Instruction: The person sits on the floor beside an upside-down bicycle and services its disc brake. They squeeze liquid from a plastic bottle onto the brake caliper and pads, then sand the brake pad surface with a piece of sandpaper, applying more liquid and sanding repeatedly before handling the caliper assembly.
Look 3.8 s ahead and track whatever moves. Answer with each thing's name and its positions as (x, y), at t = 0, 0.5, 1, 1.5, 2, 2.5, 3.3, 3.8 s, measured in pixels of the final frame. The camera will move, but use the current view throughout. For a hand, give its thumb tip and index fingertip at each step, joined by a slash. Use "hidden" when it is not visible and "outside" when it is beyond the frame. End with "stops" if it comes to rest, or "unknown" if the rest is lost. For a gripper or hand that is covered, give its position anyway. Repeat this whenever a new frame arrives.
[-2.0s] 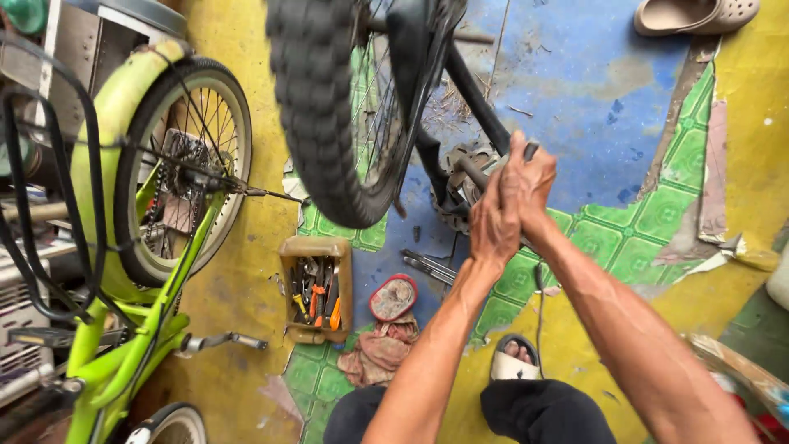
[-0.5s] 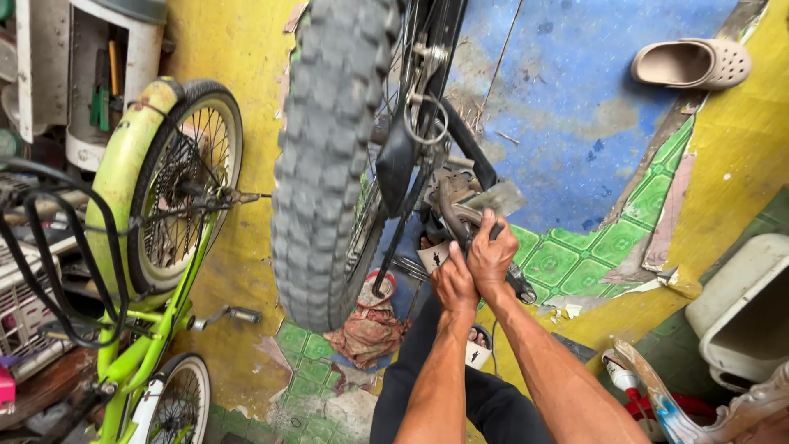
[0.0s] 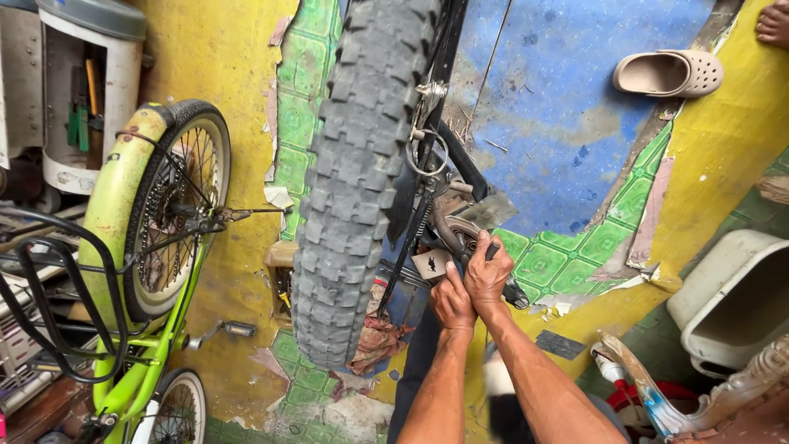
metal T-handle screw of the tube patch press: (472, 259) (468, 257) (469, 265) (471, 274) (474, 282) (472, 278) stops
left hand: (452, 252)/(462, 270) (447, 249)/(456, 265) (470, 271)/(459, 258) (476, 262)/(462, 257) (441, 290)/(421, 279) (481, 319)/(473, 305) (471, 238)/(463, 249) (457, 242)/(457, 263)
right hand: (484, 228)/(483, 248) (481, 223)/(480, 240) (475, 215)/(472, 241) (453, 253)/(460, 268) (484, 255)/(501, 266) (444, 260)/(452, 238) (471, 270)/(479, 278) (469, 266)/(483, 276)

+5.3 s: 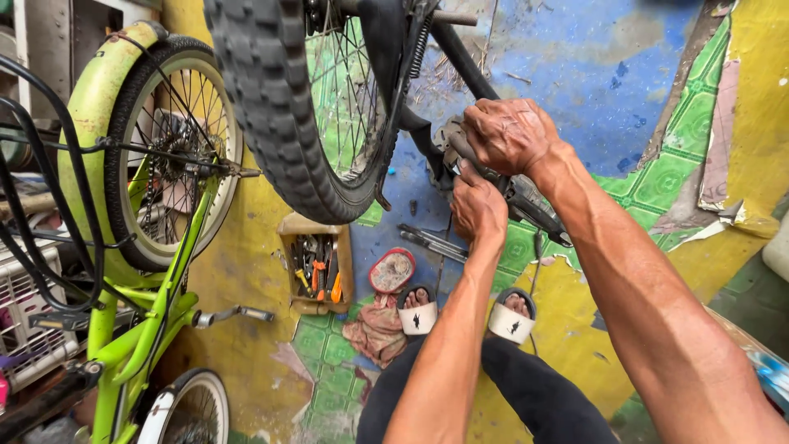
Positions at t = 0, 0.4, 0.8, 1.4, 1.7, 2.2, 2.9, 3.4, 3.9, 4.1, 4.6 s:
metal T-handle screw of the tube patch press: (481, 166) (498, 174) (494, 195) (490, 207) (490, 202) (478, 211) (486, 211) (487, 208) (495, 204) (488, 203) (490, 217)
old electric clothes iron with black handle: (520, 200) (520, 200) (520, 200) (503, 189) (503, 194) (502, 194) (500, 202) (497, 206) (497, 209) stops
left hand: (465, 162)/(474, 182) (497, 192)/(478, 168) (470, 199)/(498, 173) (486, 183)/(464, 193) (476, 200)/(491, 186) (511, 191)/(484, 191) (482, 199)/(488, 194) (474, 189)/(503, 181) (490, 181)/(495, 170) (481, 198)/(515, 195) (510, 199)/(480, 200)
right hand: (464, 133)/(475, 127) (475, 114)/(473, 106) (514, 201)/(527, 182) (499, 213)/(509, 205) (498, 216)/(510, 215) (498, 216)/(510, 212) (493, 218)/(507, 217) stops

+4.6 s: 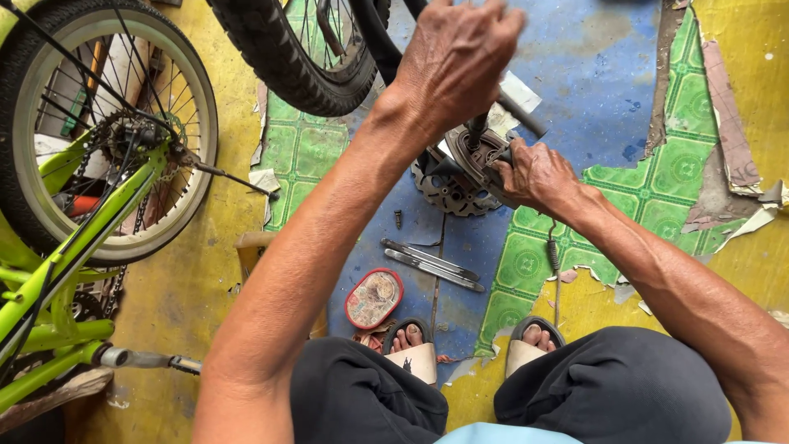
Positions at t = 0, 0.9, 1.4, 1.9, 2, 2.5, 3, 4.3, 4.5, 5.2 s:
metal T-handle screw of the tube patch press: (496, 94) (493, 89) (490, 98) (497, 79) (498, 78) (501, 77) (500, 77) (497, 85) stops
old electric clothes iron with black handle: (501, 164) (577, 224) (527, 179) stops
thin metal sheet with yellow printed side: (509, 105) (509, 105) (509, 105) (509, 105) (509, 105) (510, 125) (506, 187) (504, 161) (522, 149) (505, 133)
black rubber inner tube: (386, 59) (386, 59) (386, 59) (386, 59) (386, 59) (386, 59) (386, 59) (386, 59) (410, 120) (423, 134)
left hand: (519, 55)/(479, 63) (458, 106)/(506, 59) (482, 107)/(486, 69) (516, 86)/(478, 88) (515, 86)/(479, 85) (515, 85)/(481, 84) (516, 86)/(481, 85) (441, 180)/(421, 139) (449, 181)/(444, 151) (482, 175)/(473, 163)
right hand: (502, 163)/(519, 168) (584, 214)/(599, 217) (523, 176)/(534, 170) (525, 129)/(545, 102) (516, 112)/(539, 84) (561, 125)/(570, 125) (530, 223)/(533, 221) (556, 187)/(562, 187) (578, 165)/(586, 167) (514, 179)/(518, 176)

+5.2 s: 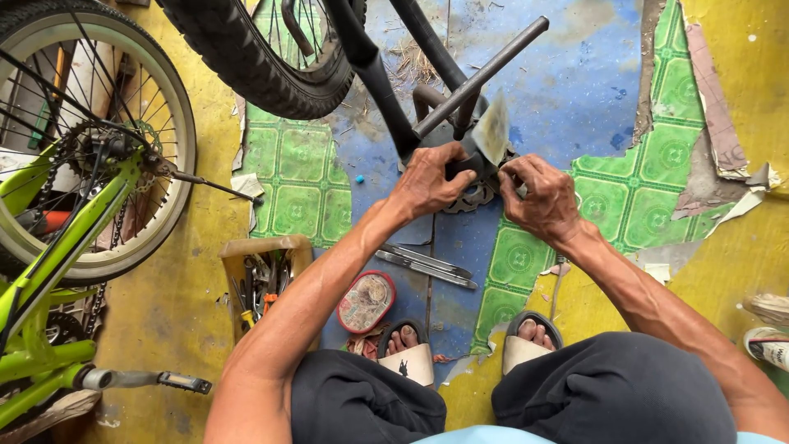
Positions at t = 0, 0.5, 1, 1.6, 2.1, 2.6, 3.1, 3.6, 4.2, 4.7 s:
thin metal sheet with yellow printed side: (492, 130) (510, 131) (517, 127) (497, 132) (499, 133) (491, 140) (491, 145) (487, 156) (508, 193) (512, 206)
black rubber inner tube: (404, 136) (395, 136) (397, 135) (401, 132) (394, 130) (410, 131) (406, 136) (404, 141) (446, 121) (447, 125)
left hand: (471, 172)/(461, 160) (452, 165)/(438, 164) (455, 161)/(442, 159) (455, 172)/(438, 165) (447, 166)/(433, 162) (494, 193)/(488, 176) (476, 162)/(480, 161) (469, 160)/(468, 157) (479, 185)/(470, 166) (465, 206)/(452, 182)
right hand: (503, 175)/(507, 171) (541, 136)/(543, 142) (547, 126)/(552, 133) (511, 148)/(514, 144) (515, 143)/(519, 146) (502, 164)/(510, 161) (481, 182)/(498, 142) (506, 166)/(512, 155) (511, 204)/(514, 191) (512, 235)/(505, 231)

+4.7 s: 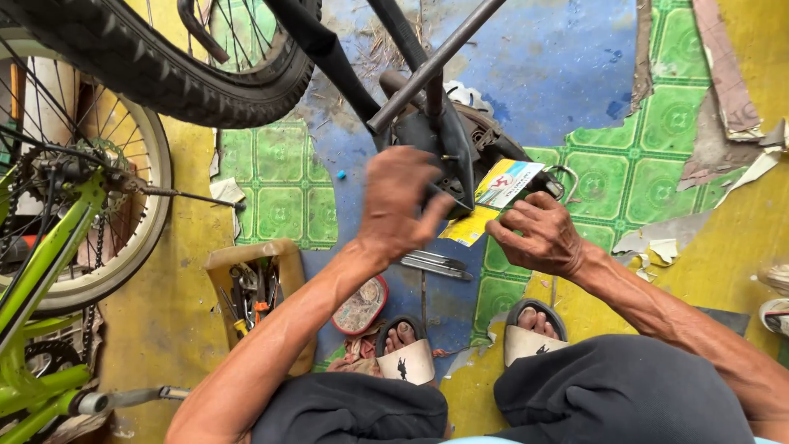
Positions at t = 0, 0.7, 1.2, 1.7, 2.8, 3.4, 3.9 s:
thin metal sheet with yellow printed side: (491, 201) (478, 188) (479, 189) (468, 167) (469, 156) (445, 179) (429, 190)
black rubber inner tube: (376, 130) (373, 174) (381, 169) (363, 170) (362, 176) (339, 189) (340, 208)
white plastic squeeze bottle with red cap: (777, 317) (777, 317) (777, 317) (777, 317) (777, 317) (785, 321) (671, 300)
left hand: (442, 202)/(426, 176) (447, 209)/(450, 202) (441, 204)/(439, 207) (433, 228)/(437, 195) (445, 179)/(446, 189) (431, 232)/(418, 222) (414, 239)/(407, 202)
right hand: (499, 227)/(489, 224) (481, 208)/(480, 216) (492, 211)/(488, 215) (521, 191)/(528, 183) outside (740, 283)/(753, 298) (636, 302)/(671, 286)

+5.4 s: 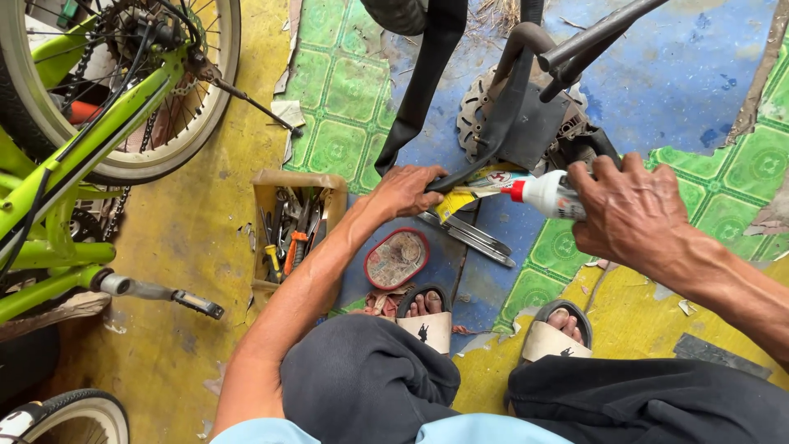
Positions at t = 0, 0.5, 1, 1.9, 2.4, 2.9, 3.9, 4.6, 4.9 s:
thin metal sheet with yellow printed side: (478, 190) (482, 186) (483, 189) (482, 191) (489, 184) (480, 181) (477, 183) (491, 170) (489, 167)
black rubber inner tube: (394, 142) (397, 146) (398, 147) (399, 141) (399, 141) (392, 144) (405, 109) (397, 114) (394, 118)
white plastic squeeze bottle with red cap: (557, 194) (559, 194) (570, 194) (594, 203) (574, 198) (575, 184) outside hidden hidden
bunch of metal tire levers: (469, 234) (469, 234) (469, 234) (469, 234) (469, 234) (469, 234) (469, 234) (469, 234) (451, 233)
left hand: (440, 200)/(444, 175) (453, 178)/(444, 186) (445, 176)/(443, 174) (438, 190)/(435, 172) (443, 169)/(444, 159) (446, 169)/(438, 176) (445, 177)/(439, 161) (467, 160)/(443, 147) (456, 162)/(430, 172)
right hand: (590, 227)/(584, 175) (597, 228)/(588, 174) (602, 226)/(594, 162) (615, 241)/(619, 186) (601, 231)/(598, 180) (610, 217)/(599, 160) (781, 358)/outside (498, 274)/(505, 237) (488, 263)/(491, 244)

